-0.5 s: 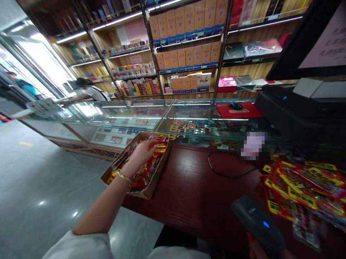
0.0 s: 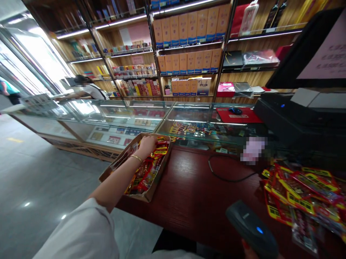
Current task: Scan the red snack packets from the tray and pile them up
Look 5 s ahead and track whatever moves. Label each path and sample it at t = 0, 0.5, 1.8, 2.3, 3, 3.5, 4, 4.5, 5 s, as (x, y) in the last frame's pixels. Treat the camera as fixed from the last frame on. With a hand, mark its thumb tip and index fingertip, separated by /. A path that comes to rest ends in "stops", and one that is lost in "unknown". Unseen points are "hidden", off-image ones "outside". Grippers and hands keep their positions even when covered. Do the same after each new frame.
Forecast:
dark gray barcode scanner: hidden (248, 223) outside outside (241, 220) (241, 214) (240, 209) (244, 213) (233, 211)
narrow yellow-edged snack packet: hidden hidden hidden hidden (160, 144) (200, 177) (204, 169) stops
left hand: (156, 144)/(157, 144) (190, 162)/(191, 158) outside/(345, 253) (183, 160)/(185, 157) (162, 148)/(161, 150) (192, 169)/(195, 170) (202, 173)/(200, 159) (205, 169)/(201, 161) (203, 168)/(203, 163)

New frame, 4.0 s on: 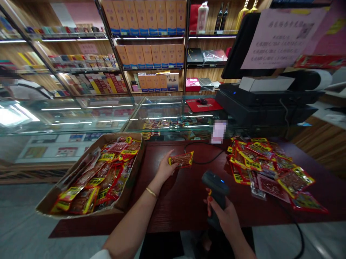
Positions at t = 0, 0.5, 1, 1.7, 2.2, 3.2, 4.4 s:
dark gray barcode scanner: (216, 187) (218, 189) (210, 191) (214, 197) (213, 192) (205, 189) (197, 177)
right hand: (208, 196)/(206, 191) (211, 197)/(206, 200) (203, 204)/(205, 210) (210, 209)/(212, 217) (207, 204)/(207, 208) (203, 199)/(203, 202) (196, 188)/(196, 187)

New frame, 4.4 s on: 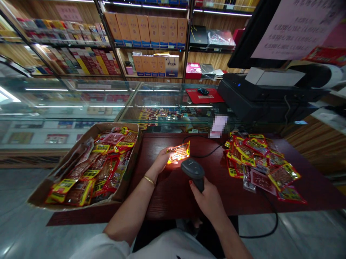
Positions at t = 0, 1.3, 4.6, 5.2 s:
dark gray barcode scanner: (194, 171) (274, 229) hidden hidden
narrow yellow-edged snack packet: (179, 153) (268, 166) hidden hidden
left hand: (178, 153)/(178, 150) (272, 185)/(281, 181) unknown
right hand: (193, 182)/(192, 181) (263, 233)/(255, 235) unknown

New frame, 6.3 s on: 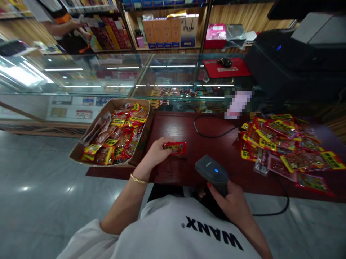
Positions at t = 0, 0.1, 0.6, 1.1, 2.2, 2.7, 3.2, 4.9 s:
dark gray barcode scanner: (212, 172) (212, 172) (213, 176) (218, 178) (251, 191) (234, 183) (219, 177) (240, 187)
small red snack packet: (175, 148) (175, 146) (174, 143) (174, 142) (238, 154) (238, 154) (238, 154) hidden
red snack packet with yellow label: (139, 114) (139, 114) (139, 114) (139, 114) (139, 114) (139, 114) (136, 107) (240, 155)
left hand: (172, 151)/(177, 145) (171, 150)/(176, 142) (176, 138)/(173, 136) (175, 137)/(174, 135) (229, 144)/(230, 135) (126, 115)/(126, 116) (132, 114)/(132, 114) (205, 137)/(209, 128)
right hand: (210, 183)/(209, 181) (210, 185)/(209, 182) (212, 189)/(211, 185) (216, 192)/(214, 186) (241, 202)/(241, 212) unknown

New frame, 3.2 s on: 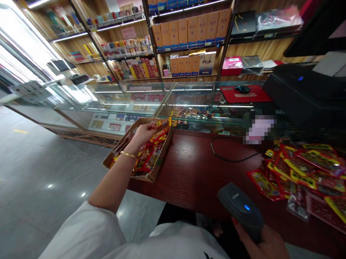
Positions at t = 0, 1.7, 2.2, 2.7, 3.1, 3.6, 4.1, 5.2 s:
dark gray barcode scanner: (241, 208) (270, 228) (260, 220) (250, 212) (243, 206) (253, 214) (254, 215) (249, 205)
red snack packet with yellow label: (161, 125) (265, 186) stops
small red snack packet: hidden hidden (159, 132) (164, 128) (203, 161) (198, 157) (205, 158) (217, 164)
left hand: (157, 131)/(156, 132) (224, 160)/(229, 151) (161, 132)/(156, 132) (165, 133)/(167, 130) (206, 168)/(205, 162) (201, 163)/(201, 159) (210, 165)/(209, 161) (220, 171)/(221, 166)
right hand: (234, 224)/(232, 225) (255, 242)/(254, 244) unknown

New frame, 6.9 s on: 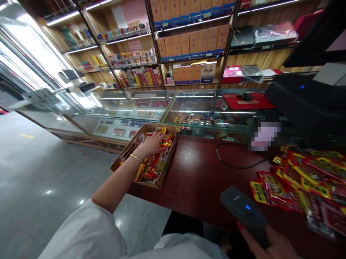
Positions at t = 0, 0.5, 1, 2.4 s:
small red snack packet: hidden (163, 146) (177, 145) (215, 167)
left hand: (162, 148)/(165, 136) (165, 152)/(164, 149) (182, 151)/(182, 146) (218, 170)/(219, 165)

